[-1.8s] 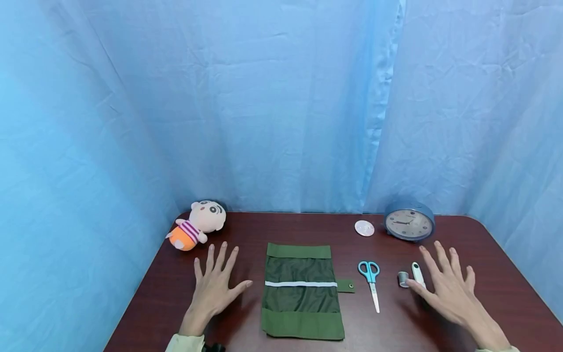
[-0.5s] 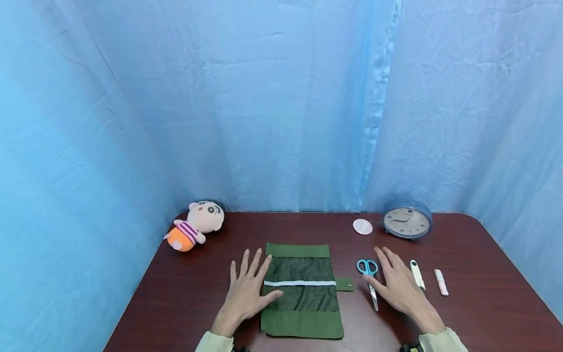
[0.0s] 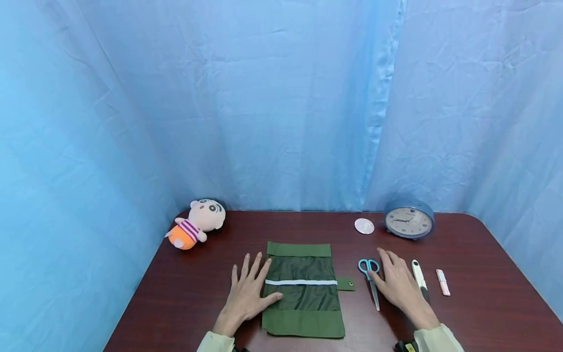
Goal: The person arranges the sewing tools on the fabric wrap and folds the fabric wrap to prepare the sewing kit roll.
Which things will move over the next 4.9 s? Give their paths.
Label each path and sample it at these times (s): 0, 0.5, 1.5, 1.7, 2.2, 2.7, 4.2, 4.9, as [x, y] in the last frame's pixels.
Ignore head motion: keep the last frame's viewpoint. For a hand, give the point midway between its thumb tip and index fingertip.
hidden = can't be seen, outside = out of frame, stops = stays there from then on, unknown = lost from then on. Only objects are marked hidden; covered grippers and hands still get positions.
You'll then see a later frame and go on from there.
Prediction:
blue-handled scissors: [372, 283] [372, 283] [370, 280] [370, 281] [368, 280] [354, 266] [309, 258] [296, 257]
right hand: [377, 258] [372, 259] [370, 264] [369, 264] [368, 261] [355, 247] [311, 241] [299, 239]

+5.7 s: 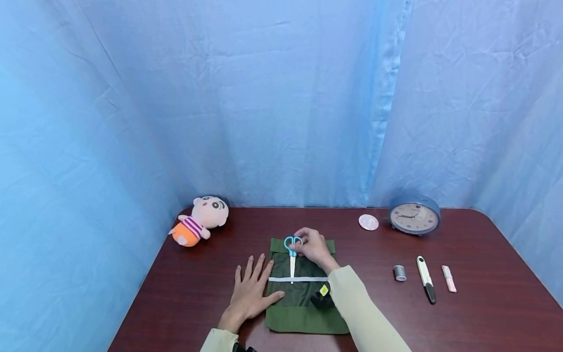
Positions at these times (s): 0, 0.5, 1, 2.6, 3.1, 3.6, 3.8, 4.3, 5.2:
blue-handled scissors: [293, 256] [292, 265] [293, 273] [289, 285] stops
right hand: [296, 241] [295, 249] [295, 258] [291, 267] [292, 262] [306, 254] [318, 251] [345, 248] [393, 251]

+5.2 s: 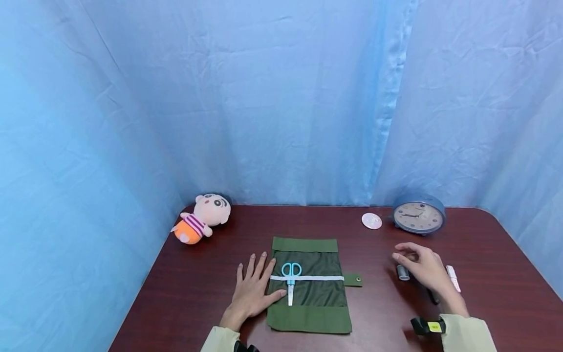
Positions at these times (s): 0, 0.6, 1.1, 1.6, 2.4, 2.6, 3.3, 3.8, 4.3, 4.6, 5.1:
gray thread spool: [403, 273] [403, 273] [402, 272] [401, 271] [386, 261] [379, 259] [354, 254] [339, 257] [329, 261] [323, 262] [313, 265]
right hand: [396, 250] [405, 261] [403, 268] [402, 270] [387, 260] [380, 258] [355, 253] [341, 257] [331, 262] [326, 261] [317, 261]

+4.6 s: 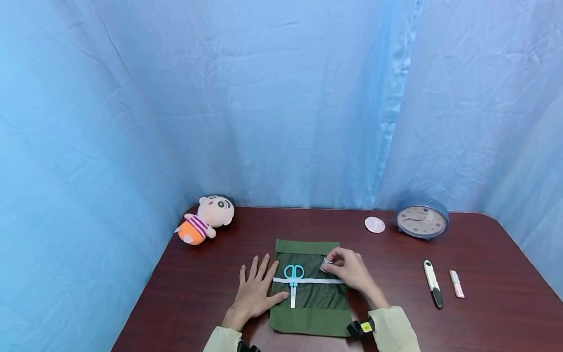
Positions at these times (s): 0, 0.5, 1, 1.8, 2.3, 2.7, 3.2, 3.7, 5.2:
gray thread spool: [325, 265] [316, 267] [313, 268] [311, 270] stops
right hand: [328, 263] [320, 263] [316, 265] [313, 270] [312, 270] [311, 268] stops

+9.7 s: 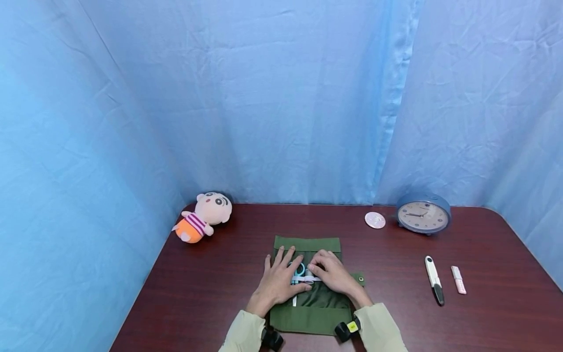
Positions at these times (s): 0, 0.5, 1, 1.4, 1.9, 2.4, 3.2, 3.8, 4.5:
right hand: [313, 268] [313, 269] [315, 271] [313, 272] [313, 272] [314, 262] [338, 256] [368, 263] [414, 272]

